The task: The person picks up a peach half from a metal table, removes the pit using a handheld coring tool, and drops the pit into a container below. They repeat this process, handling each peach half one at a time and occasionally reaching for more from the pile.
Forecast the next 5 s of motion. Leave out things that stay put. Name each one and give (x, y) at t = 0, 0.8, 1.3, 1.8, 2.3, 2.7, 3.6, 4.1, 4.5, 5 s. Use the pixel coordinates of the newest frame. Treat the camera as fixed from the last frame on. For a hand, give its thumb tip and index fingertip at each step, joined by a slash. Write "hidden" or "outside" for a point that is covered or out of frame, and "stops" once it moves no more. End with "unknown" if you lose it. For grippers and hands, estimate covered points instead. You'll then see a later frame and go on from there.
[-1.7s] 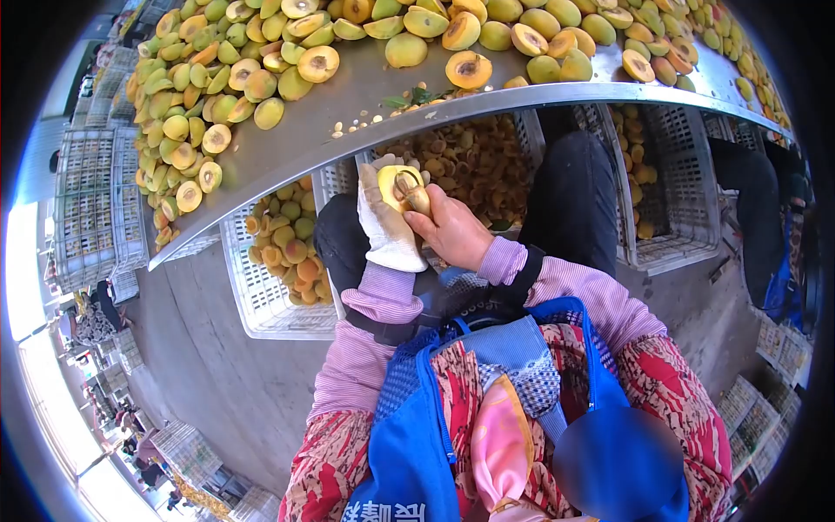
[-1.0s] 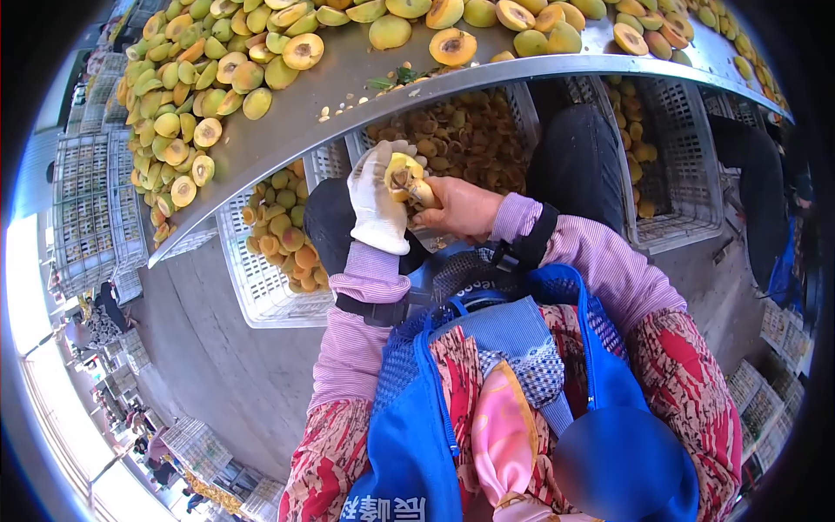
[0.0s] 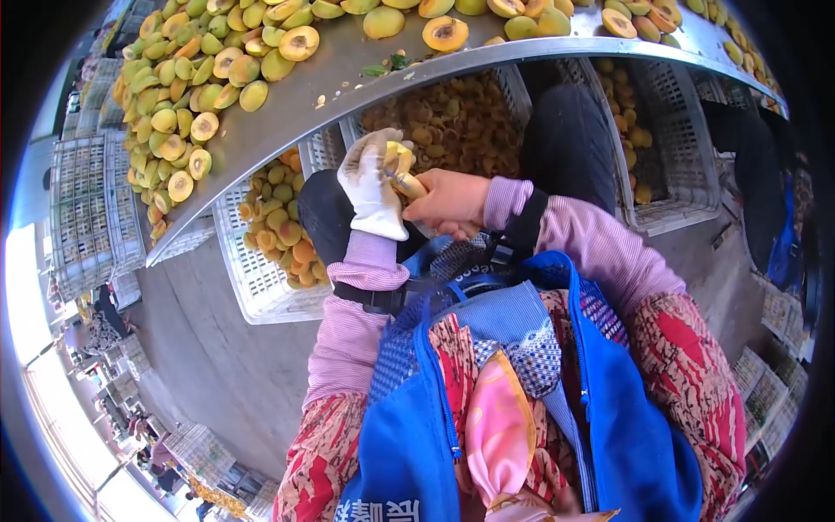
wooden-handled coring tool: (410, 185) (417, 190) (431, 141) (427, 147) (439, 136) (443, 133) (402, 140) (407, 161) (404, 166) (424, 171)
orange-fleshed peach half: (445, 34) (445, 34) (445, 34) (445, 34) (384, 56) (390, 158) (390, 137) (388, 150) (387, 149) (412, 152)
left hand: (373, 138)/(387, 136) (380, 140)/(401, 139) (348, 137)/(371, 130) (336, 62)/(316, 54) (387, 48)/(381, 33) (392, 129)/(386, 134) (369, 132)/(387, 122) (353, 133)/(380, 127) (342, 129)/(381, 126) (399, 124)/(419, 137)
right hand: (410, 217)/(411, 212) (416, 221)/(423, 214) (431, 170)/(438, 151) (432, 170)/(442, 153) (446, 157)/(454, 143) (449, 154)/(455, 137) (408, 158)/(406, 131) (402, 177)/(418, 164) (406, 186)/(409, 178) (422, 206)/(426, 201)

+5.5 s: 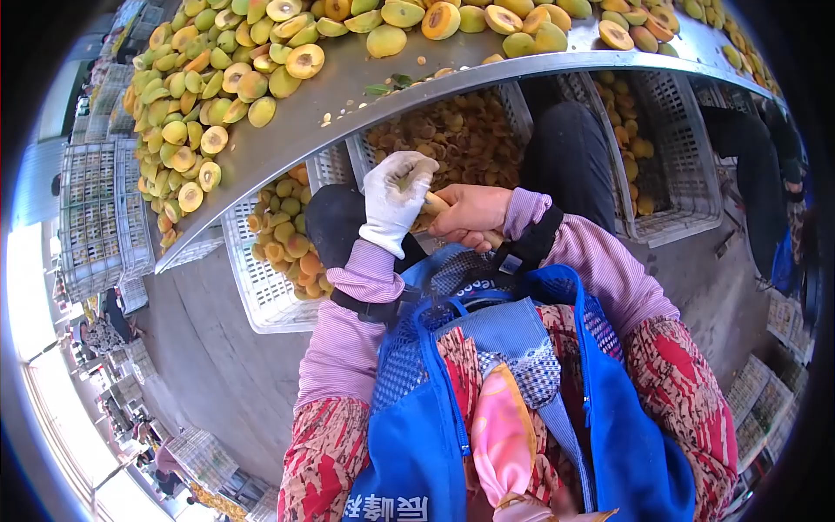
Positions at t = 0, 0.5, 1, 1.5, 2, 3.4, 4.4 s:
wooden-handled coring tool: (434, 204) (442, 218) (440, 181) (424, 176) (412, 183) stops
orange-fleshed peach half: (411, 183) (425, 199) hidden hidden hidden hidden hidden
yellow-fleshed peach half: (305, 61) (305, 61) (305, 61) (316, 53) (366, 157) (388, 174) (395, 176)
left hand: (425, 165)/(429, 165) (406, 171)/(431, 185) (259, 192)/(244, 187) (325, 63)/(298, 53) (343, 150)/(366, 136) (357, 157)/(379, 153) (369, 157)/(388, 156)
right hand: (432, 233)/(436, 225) (449, 246)/(459, 238) (438, 204)/(447, 197) (424, 195)/(432, 182) (406, 203)/(415, 201) (415, 210)/(415, 193) (423, 208)/(422, 193)

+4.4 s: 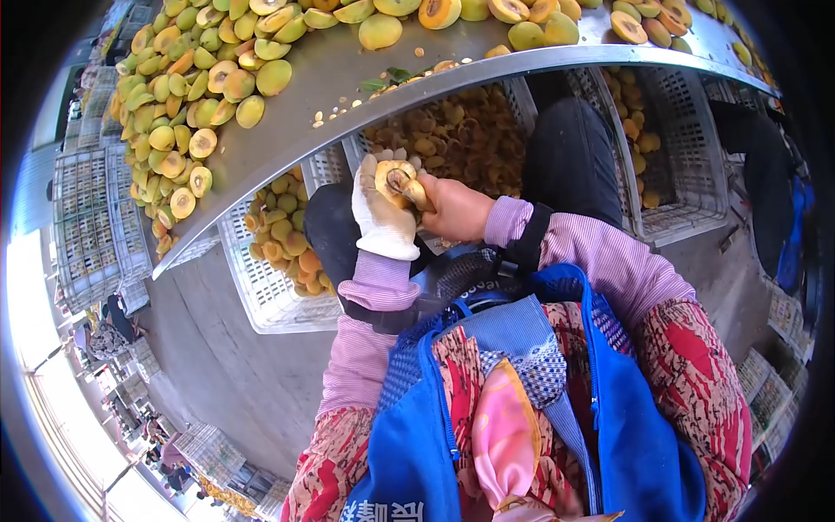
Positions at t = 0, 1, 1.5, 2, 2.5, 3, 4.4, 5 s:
wooden-handled coring tool: (415, 192) (412, 189) (414, 191) (426, 199) (435, 207) (430, 209) (444, 172) (420, 160)
yellow-fleshed peach half: (394, 180) (390, 177) (394, 181) (407, 185) (424, 196) (417, 192) hidden hidden
left hand: (365, 160)/(386, 158) (355, 160)/(379, 151) (358, 162)/(383, 155) (384, 161)/(403, 157) (413, 164)/(427, 165) (398, 159)/(412, 164) (263, 209)/(239, 198) (256, 103)/(244, 100)
right hand: (425, 214)/(423, 197) (418, 214)/(423, 193) (425, 215)/(422, 198) (424, 229)/(417, 208) (439, 231)/(437, 217) (438, 239)/(446, 235) (435, 201)/(443, 188) (416, 178)/(422, 172)

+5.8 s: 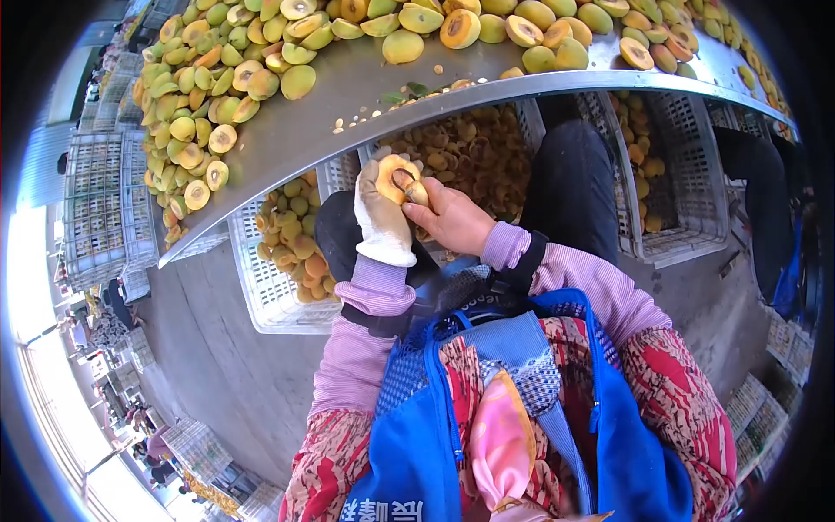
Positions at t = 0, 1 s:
wooden-handled coring tool: (415, 192) (431, 201)
green-skinned peach half: (397, 177) (416, 183)
left hand: (371, 165)/(393, 156) (394, 154)/(416, 163)
right hand: (407, 206)/(423, 195) (420, 229)/(435, 229)

